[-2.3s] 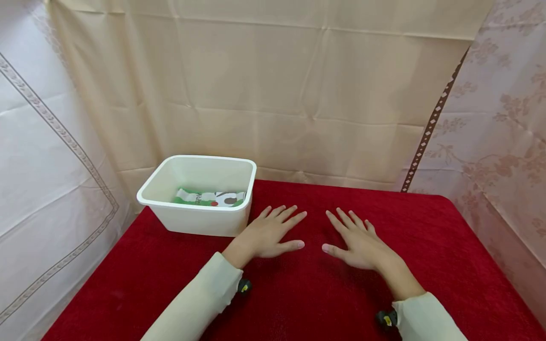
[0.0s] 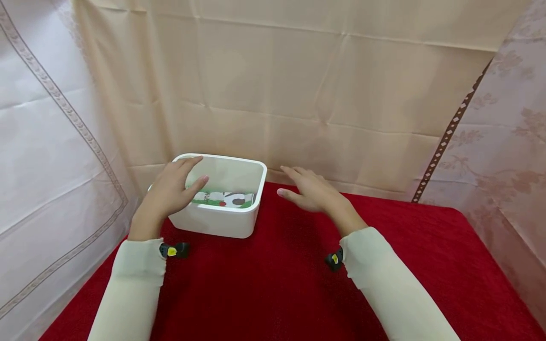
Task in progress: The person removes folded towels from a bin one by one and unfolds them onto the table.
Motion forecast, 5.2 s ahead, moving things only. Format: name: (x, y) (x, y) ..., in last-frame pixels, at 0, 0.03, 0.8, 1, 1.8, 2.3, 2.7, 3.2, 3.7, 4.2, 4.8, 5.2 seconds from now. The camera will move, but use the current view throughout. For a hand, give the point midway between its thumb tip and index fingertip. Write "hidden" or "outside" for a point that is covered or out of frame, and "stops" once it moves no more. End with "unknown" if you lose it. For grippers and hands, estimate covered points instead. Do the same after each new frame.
left hand: (205, 168) (203, 168) (165, 174) (157, 176) (155, 186) stops
right hand: (281, 180) (280, 180) (258, 179) (256, 178) (240, 176) (227, 176) (220, 176) (215, 181) (225, 184) (223, 188) (227, 198) (230, 199)

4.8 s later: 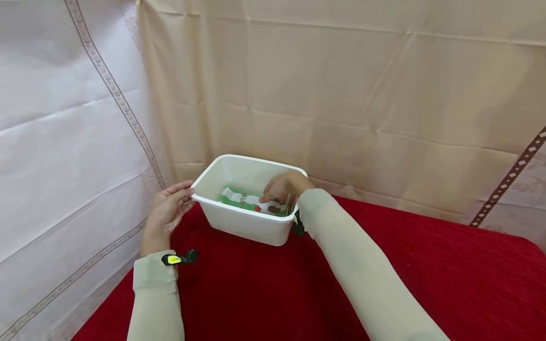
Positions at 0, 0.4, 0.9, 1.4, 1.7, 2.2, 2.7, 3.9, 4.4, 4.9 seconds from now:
green, white and brown striped towel: (253, 203) (253, 203) (253, 203) (253, 204) (252, 204) (253, 202) (253, 200) (260, 183) (276, 169) (302, 162)
right hand: (263, 202) (266, 203) (263, 203) (265, 205) (264, 202) (263, 198) (258, 190) (260, 156) (280, 139) (311, 127)

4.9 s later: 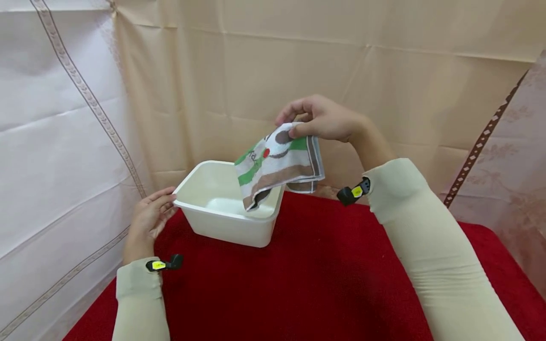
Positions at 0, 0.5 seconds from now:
green, white and brown striped towel: (277, 163) (317, 171)
right hand: (285, 131) (327, 134)

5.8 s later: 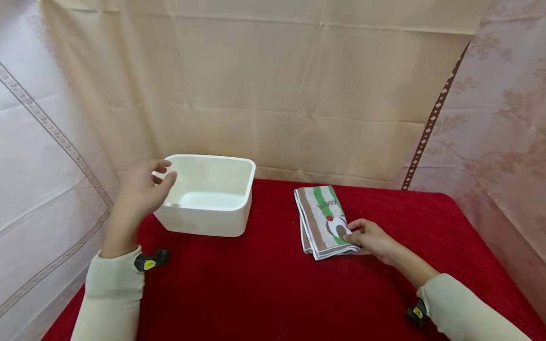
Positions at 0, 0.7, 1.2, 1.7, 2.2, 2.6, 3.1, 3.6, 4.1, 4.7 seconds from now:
green, white and brown striped towel: (323, 221) (323, 221) (323, 221) (328, 221) (325, 221) (325, 221) (325, 221) (325, 221) (325, 220) (315, 211)
left hand: (173, 169) (254, 174) (295, 187) (309, 205) (309, 214) (303, 212) (304, 211) (307, 213) (315, 213) (301, 201)
right hand: (345, 233) (345, 234) (345, 234) (345, 232) (346, 223) (342, 213) (339, 210) (338, 210) (338, 209) (329, 202)

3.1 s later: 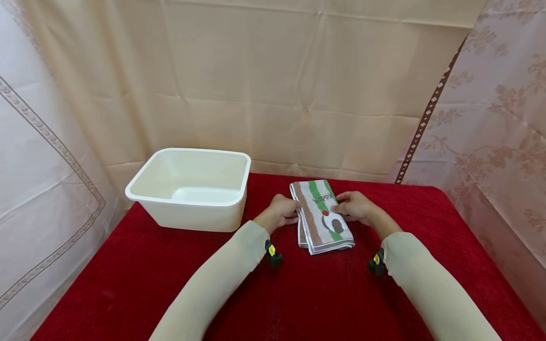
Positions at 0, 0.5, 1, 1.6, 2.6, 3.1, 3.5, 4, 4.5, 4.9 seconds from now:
green, white and brown striped towel: (320, 216) (320, 216) (320, 215) (310, 206) (289, 215) stops
left hand: (299, 206) (302, 208) (310, 208) (297, 196) (275, 208) (272, 218) (270, 223) (273, 223) stops
right hand: (334, 205) (333, 204) (333, 204) (324, 197) (307, 208) (309, 214) (310, 215) (301, 214) (282, 230) (278, 238)

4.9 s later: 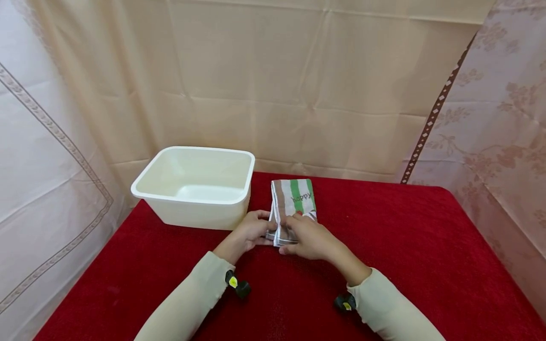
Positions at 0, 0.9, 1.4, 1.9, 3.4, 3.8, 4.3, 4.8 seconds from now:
right hand: (281, 237) (285, 234) (284, 242) (286, 239) (319, 217) (330, 219) (313, 219) (292, 221)

